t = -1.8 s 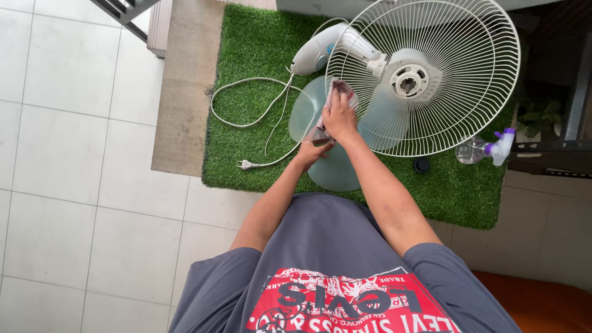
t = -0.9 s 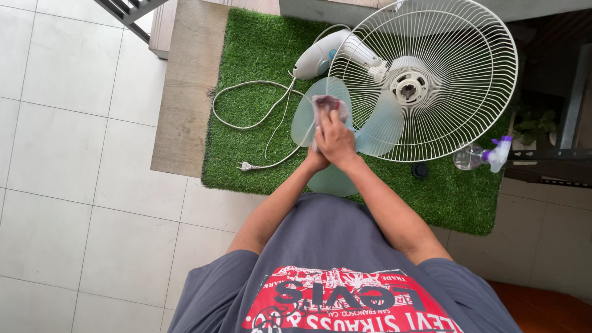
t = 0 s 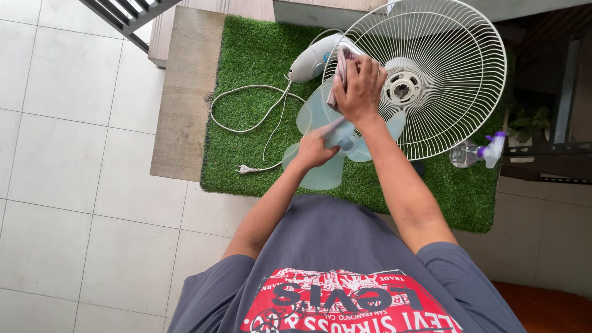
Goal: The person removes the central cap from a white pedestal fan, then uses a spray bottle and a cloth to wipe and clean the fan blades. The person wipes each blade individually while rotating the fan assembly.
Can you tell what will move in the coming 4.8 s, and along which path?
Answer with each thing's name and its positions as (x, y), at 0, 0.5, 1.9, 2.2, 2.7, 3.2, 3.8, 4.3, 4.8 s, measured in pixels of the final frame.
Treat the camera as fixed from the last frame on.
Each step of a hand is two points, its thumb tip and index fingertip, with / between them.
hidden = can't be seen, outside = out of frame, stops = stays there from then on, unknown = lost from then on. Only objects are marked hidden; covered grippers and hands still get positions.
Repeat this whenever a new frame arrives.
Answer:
translucent blue three-blade fan propeller: (340, 141) (323, 140) (319, 118) (309, 111) (311, 94) (306, 113) (316, 119) (318, 125) (320, 126)
pink striped cloth: (344, 74) (342, 92) (390, 95) (381, 120) (377, 124) (348, 156) (358, 157) (333, 163) (340, 156)
left hand: (337, 149)/(340, 119) (318, 139)/(317, 130) (311, 107)/(315, 74) (305, 100)/(311, 66) (304, 96)/(317, 76) (280, 124)/(311, 117) (314, 130)/(314, 124) (317, 137)/(314, 139) (319, 175)/(313, 157)
right hand: (333, 79)/(344, 64) (339, 66)/(345, 76) (425, 70)/(377, 63) (404, 103)/(368, 91) (373, 115)/(372, 111) (349, 169)/(337, 165) (364, 168)/(351, 152) (323, 181)/(319, 160) (332, 170)/(333, 151)

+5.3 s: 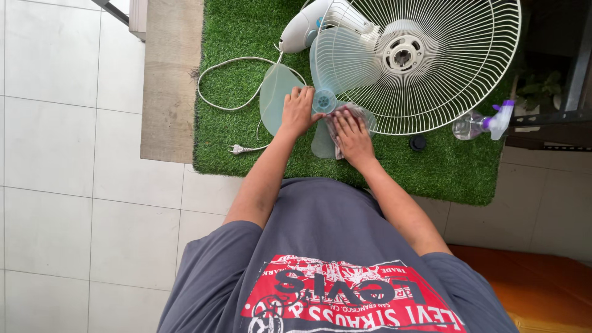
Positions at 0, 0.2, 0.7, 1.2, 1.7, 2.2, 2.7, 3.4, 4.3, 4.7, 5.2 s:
translucent blue three-blade fan propeller: (323, 102) (323, 102) (323, 101) (321, 102) (320, 102) (320, 101) (318, 102) (317, 108) (327, 116) (325, 107) (329, 104)
pink striped cloth: (348, 126) (346, 138) (357, 131) (345, 127) (354, 120) (350, 122) (333, 142) (362, 117) (362, 55) (365, 69) (367, 51)
left hand: (323, 117)/(312, 89) (325, 117)/(312, 89) (324, 116)/(311, 89) (323, 116)/(310, 89) (322, 116)/(309, 89) (323, 115)/(309, 87) (321, 96)/(309, 84) (316, 103)/(314, 95) (329, 118)/(330, 106) (327, 110)/(329, 96) (333, 107)/(330, 96)
right hand: (337, 138)/(334, 118) (336, 152)/(337, 131) (348, 143)/(344, 129) (337, 145)/(330, 129) (345, 133)/(340, 115) (341, 135)/(336, 117) (327, 158)/(317, 145) (366, 118)/(368, 101) (346, 71)/(345, 48) (369, 48)/(371, 43) (337, 56)/(339, 51)

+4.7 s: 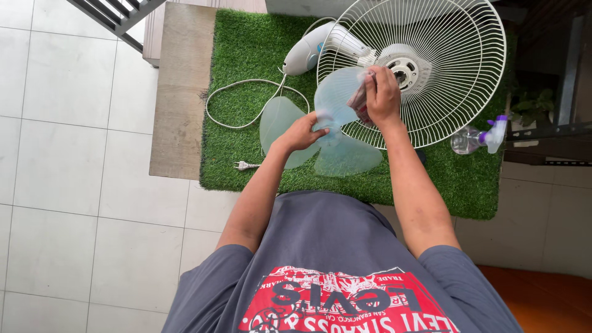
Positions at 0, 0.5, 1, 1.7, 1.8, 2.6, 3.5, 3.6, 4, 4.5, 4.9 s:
translucent blue three-blade fan propeller: (326, 130) (330, 127) (330, 125) (329, 127) (329, 128) (323, 127) (316, 124) (315, 123) (310, 114) (317, 126) (306, 114)
pink striped cloth: (364, 94) (365, 79) (370, 77) (379, 75) (363, 76) (344, 91) (373, 75) (367, 68) (367, 87) (349, 81) (361, 99)
left hand: (328, 132)/(330, 119) (334, 129)/(331, 119) (336, 129)/(333, 118) (334, 125)/(332, 115) (335, 126)/(333, 115) (326, 124)/(323, 112) (320, 125)/(318, 113) (324, 120)/(318, 114) (319, 102)/(312, 107) (332, 120)/(313, 123) (315, 101)/(306, 107)
right hand: (367, 76)/(368, 71) (336, 84)/(338, 79) (355, 65)/(357, 68) (360, 84)/(359, 65) (346, 92)/(338, 77) (339, 117)/(321, 108) (357, 99)/(352, 81) (355, 92)/(352, 73) (372, 83)/(375, 67) (353, 82)/(354, 69) (371, 94)/(368, 91)

